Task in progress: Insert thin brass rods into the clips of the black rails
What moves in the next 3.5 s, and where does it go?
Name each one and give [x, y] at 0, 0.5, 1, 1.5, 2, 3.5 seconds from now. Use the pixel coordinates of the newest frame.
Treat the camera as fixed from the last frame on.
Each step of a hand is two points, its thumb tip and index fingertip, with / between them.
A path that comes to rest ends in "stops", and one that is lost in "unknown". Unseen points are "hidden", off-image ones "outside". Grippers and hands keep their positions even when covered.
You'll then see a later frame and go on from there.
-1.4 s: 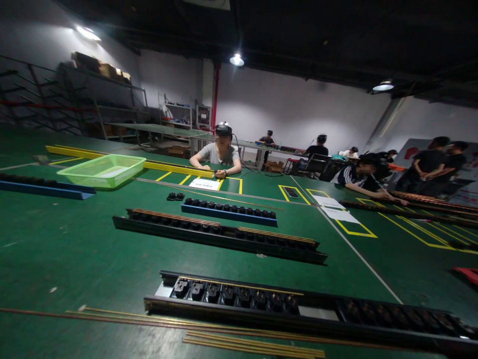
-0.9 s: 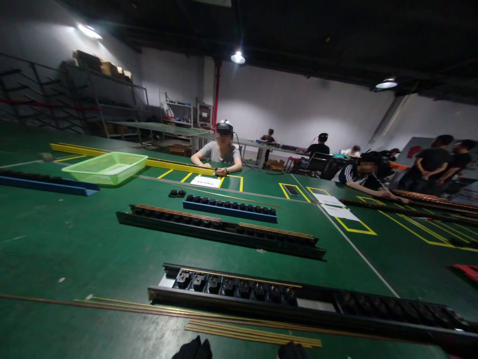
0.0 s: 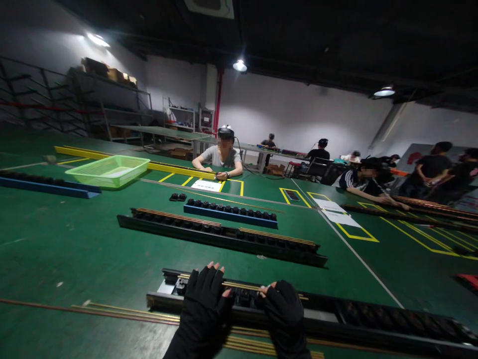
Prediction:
right hand: [269, 291]/[264, 289] [267, 293]/[261, 291] [266, 291]/[261, 290] [275, 289]/[266, 284] [311, 287]/[308, 277] [270, 283]/[271, 265]

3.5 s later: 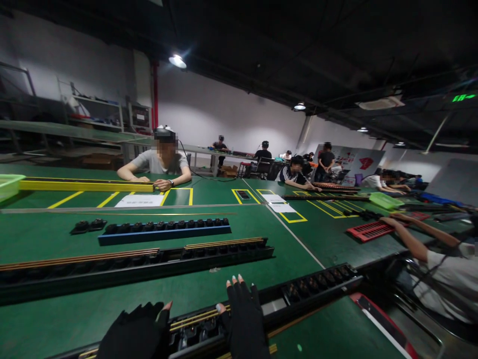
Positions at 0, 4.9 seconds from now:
left hand: [159, 330]/[172, 302] [168, 315]/[183, 300]
right hand: [222, 302]/[222, 281] [194, 289]/[198, 294]

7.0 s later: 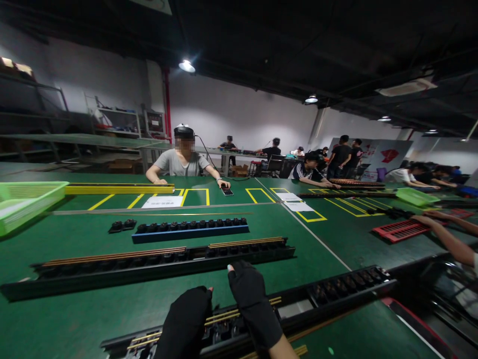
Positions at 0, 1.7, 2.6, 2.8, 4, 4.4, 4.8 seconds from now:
right hand: [230, 269]/[231, 272] [250, 291]/[254, 283] [250, 272]/[255, 263] [252, 267]/[256, 257] [256, 269]/[260, 276] [244, 281]/[245, 287] [245, 281]/[247, 287]

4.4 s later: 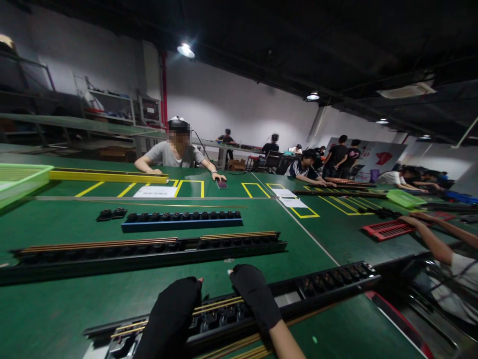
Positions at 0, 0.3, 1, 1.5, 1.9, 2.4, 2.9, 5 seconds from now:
left hand: [194, 299]/[202, 286] [191, 300]/[202, 285] [193, 301]/[202, 288] [194, 299]/[202, 287] [186, 305]/[201, 289] [189, 295]/[197, 288] [199, 290]/[206, 285] [187, 290]/[187, 294]
right hand: [234, 273]/[235, 278] [234, 273]/[236, 279] [213, 281]/[215, 286] [214, 277]/[216, 284] [211, 302]/[212, 295] [201, 288]/[207, 283] [209, 281]/[207, 286] [212, 289]/[205, 284]

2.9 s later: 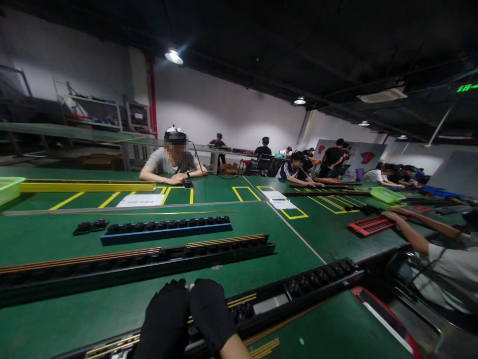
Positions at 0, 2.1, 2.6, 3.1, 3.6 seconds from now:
left hand: [182, 302]/[190, 295] [170, 303]/[170, 306] [174, 298]/[171, 305] unknown
right hand: [194, 290]/[192, 296] [197, 299]/[190, 294] [196, 302]/[189, 295] [201, 303]/[191, 294] [201, 299]/[190, 293]

